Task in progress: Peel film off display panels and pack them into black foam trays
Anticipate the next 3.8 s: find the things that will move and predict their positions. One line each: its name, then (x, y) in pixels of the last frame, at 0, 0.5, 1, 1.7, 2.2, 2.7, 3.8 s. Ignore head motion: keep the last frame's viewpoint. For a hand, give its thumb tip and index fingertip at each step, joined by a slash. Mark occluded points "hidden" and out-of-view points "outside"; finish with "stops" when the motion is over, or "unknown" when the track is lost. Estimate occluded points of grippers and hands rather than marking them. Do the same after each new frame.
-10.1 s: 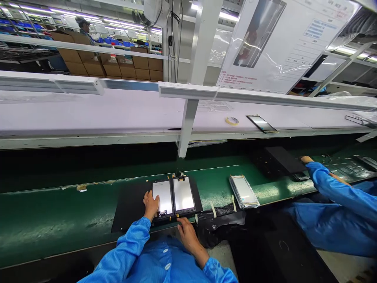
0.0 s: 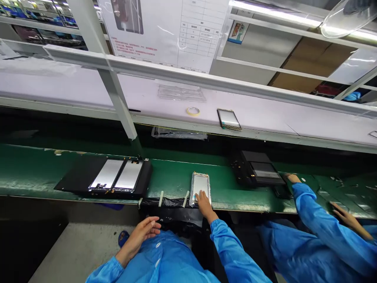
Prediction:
clear touchscreen glass with thin frame: (201, 189) (201, 189) (200, 188) (195, 196) (156, 226) (151, 243) (128, 257)
clear protective film: hidden hidden hidden hidden (158, 221) (175, 201) (156, 239)
left hand: (155, 220)/(159, 219) (147, 227)/(151, 224) (144, 231)/(149, 228) (150, 209)/(161, 212) (148, 217)/(161, 214) (147, 254)/(154, 226) (127, 253)/(134, 244)
right hand: (203, 204)/(196, 195) (201, 200)/(195, 193) (198, 201)/(194, 193) (184, 207)/(178, 198) (157, 248)/(157, 248) (194, 193)/(195, 195) (156, 247)/(155, 236)

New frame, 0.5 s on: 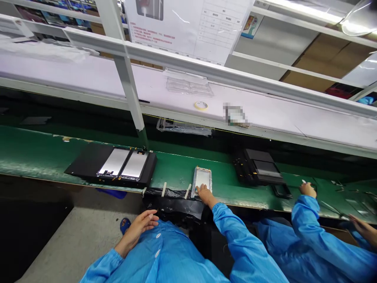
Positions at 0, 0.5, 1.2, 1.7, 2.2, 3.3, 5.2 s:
clear touchscreen glass with thin frame: (203, 182) (203, 182) (201, 188) (163, 212) (160, 226) (139, 237) (167, 196)
clear protective film: hidden hidden hidden (164, 208) (181, 191) (162, 225) hidden
left hand: (153, 213)/(156, 212) (151, 216)/(154, 215) (157, 197)/(166, 201) (155, 204)/(167, 202) (155, 236)/(161, 212) (136, 234)/(142, 227) (162, 195)/(168, 195)
right hand: (203, 194)/(197, 187) (200, 195)/(197, 187) (189, 198)/(183, 189) (163, 233)/(162, 232) (200, 185)/(200, 187) (162, 231)/(161, 222) (179, 194)/(177, 187)

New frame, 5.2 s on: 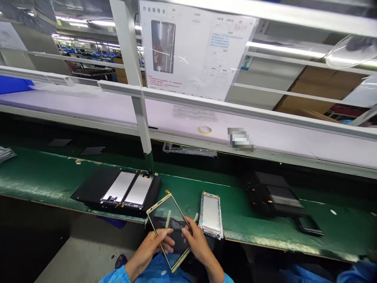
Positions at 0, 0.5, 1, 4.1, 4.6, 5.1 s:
clear touchscreen glass with thin frame: (170, 231) (249, 139) (241, 136) hidden hidden (215, 129)
silver display panel with black border: hidden hidden hidden (19, 164) outside (8, 199)
dark display panel: hidden hidden hidden hidden outside (4, 204)
right hand: (183, 229)/(182, 219) (254, 145)/(256, 143) (248, 134)/(251, 136) unknown

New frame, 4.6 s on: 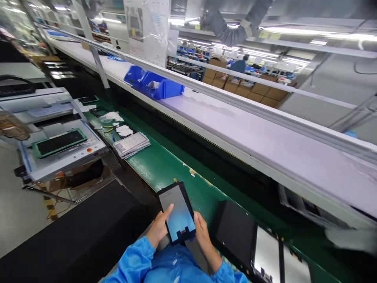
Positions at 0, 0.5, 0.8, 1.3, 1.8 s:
silver display panel with black border: (177, 212) (204, 257) (233, 252) (238, 241) (238, 239)
dark display panel: (184, 208) (205, 266) hidden hidden hidden
left hand: (173, 205)/(176, 204) (204, 247)/(202, 237) (236, 244)/(228, 232) (238, 230)/(236, 226) (237, 232)/(232, 218)
right hand: (195, 214)/(188, 213) (217, 281)/(218, 257) outside outside outside

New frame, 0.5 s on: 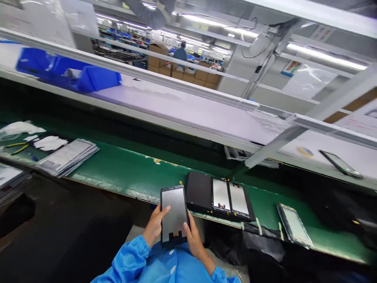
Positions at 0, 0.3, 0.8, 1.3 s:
silver display panel with black border: (174, 214) (197, 200) (202, 193) (202, 193)
left hand: (171, 207)/(170, 202) (197, 194)/(192, 190) (201, 186)/(200, 184) (201, 188)/(196, 180)
right hand: (186, 223)/(186, 209) (218, 224)/(216, 213) (231, 222)/(221, 218) (226, 222)/(218, 221)

